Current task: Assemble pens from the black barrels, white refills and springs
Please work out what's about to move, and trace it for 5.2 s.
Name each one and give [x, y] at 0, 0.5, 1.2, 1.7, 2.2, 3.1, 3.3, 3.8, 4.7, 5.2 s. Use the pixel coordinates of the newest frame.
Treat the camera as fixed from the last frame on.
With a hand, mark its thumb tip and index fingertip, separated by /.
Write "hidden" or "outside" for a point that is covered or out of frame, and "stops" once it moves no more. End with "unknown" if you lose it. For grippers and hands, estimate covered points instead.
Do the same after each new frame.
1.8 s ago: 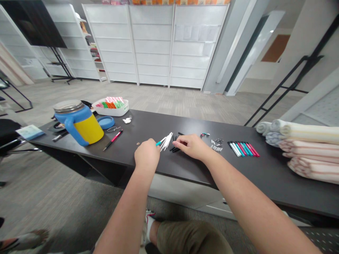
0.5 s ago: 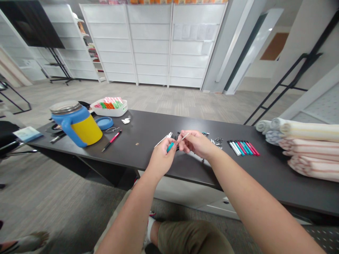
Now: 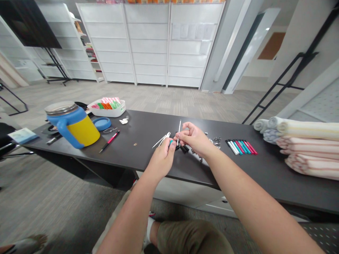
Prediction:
right hand: [178, 135]/[182, 129] [178, 134]/[178, 135] [177, 136]/[180, 138] [174, 142]/[176, 143] [175, 138]/[178, 140] [179, 132]/[180, 137] [177, 134]/[179, 138] [175, 136]/[179, 141] stops

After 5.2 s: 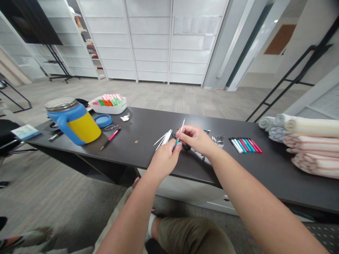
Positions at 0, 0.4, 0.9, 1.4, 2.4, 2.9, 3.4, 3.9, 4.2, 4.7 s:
white pen refill: [182, 128] [182, 130] [182, 133] [178, 137] [181, 134] [180, 135] [180, 135] [178, 139] stops

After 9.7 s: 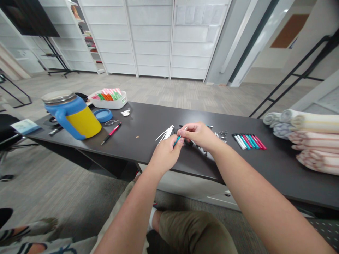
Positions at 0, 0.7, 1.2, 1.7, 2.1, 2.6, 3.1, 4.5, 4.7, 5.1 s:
teal pen barrel: [178, 140] [177, 139] [178, 138] [178, 139] [178, 139] [176, 138] [177, 138] [176, 137] [171, 138] [159, 139]
white pen refill: [183, 132] [182, 132] [184, 131] [184, 132] [184, 132] [183, 130] [183, 131] [181, 130] [173, 128] [153, 122]
right hand: [177, 134]/[179, 137] [179, 132]/[181, 136] [180, 130]/[183, 137] [178, 135]/[181, 137] [179, 135]/[181, 138] [180, 132]/[180, 134] [182, 129]/[183, 134] [178, 131]/[178, 133] [192, 116]/[182, 125] [213, 107]/[194, 120]

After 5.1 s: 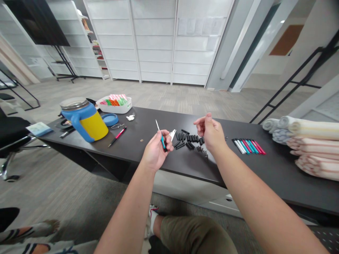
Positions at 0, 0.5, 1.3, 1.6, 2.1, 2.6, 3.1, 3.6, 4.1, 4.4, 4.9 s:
white pen refill: [158, 126] [167, 131] [167, 131] [167, 135] [168, 141] [174, 144] [187, 145] [184, 144] [189, 146] [191, 147] [191, 147]
left hand: [162, 131]/[167, 134] [171, 138]/[170, 143] [171, 139]/[167, 145] [170, 142]/[166, 150] [171, 149]/[166, 158] [176, 153]/[170, 159] [187, 154]/[181, 157] [184, 153]/[180, 157] [186, 155]/[183, 160] [186, 156]/[184, 162] [186, 156]/[184, 163]
right hand: [212, 114]/[195, 125] [226, 115]/[209, 126] [223, 159]/[231, 173] [229, 157]/[230, 168] [226, 154]/[225, 160] [224, 150]/[223, 157] [224, 150]/[225, 151] [225, 150]/[227, 144] [209, 162]/[208, 156] [207, 163]/[207, 159] [208, 164]/[207, 159]

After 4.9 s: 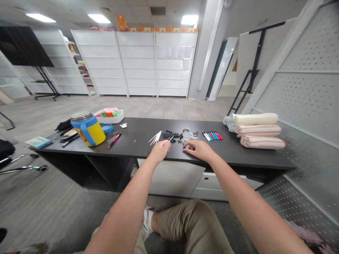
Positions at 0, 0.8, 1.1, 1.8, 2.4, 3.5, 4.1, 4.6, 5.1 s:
white pen refill: [171, 138] [171, 138] [171, 138] [172, 139] [172, 139] [175, 141] [180, 145] stops
small metal spring: hidden hidden hidden hidden [189, 146] [186, 137] [186, 138] [184, 141] [183, 143]
left hand: [168, 145]/[167, 149] [169, 145]/[168, 150] [169, 145]/[167, 150] [169, 144]/[168, 150] [169, 145]/[168, 150] [172, 145]/[168, 151] [176, 149]/[175, 152] stops
right hand: [185, 150]/[185, 148] [185, 150]/[184, 148] [185, 150]/[186, 149] [185, 152]/[188, 150] [188, 147]/[192, 148] [187, 138]/[188, 139] [187, 140]/[187, 139] [185, 141]/[186, 141] [184, 142]/[185, 142]

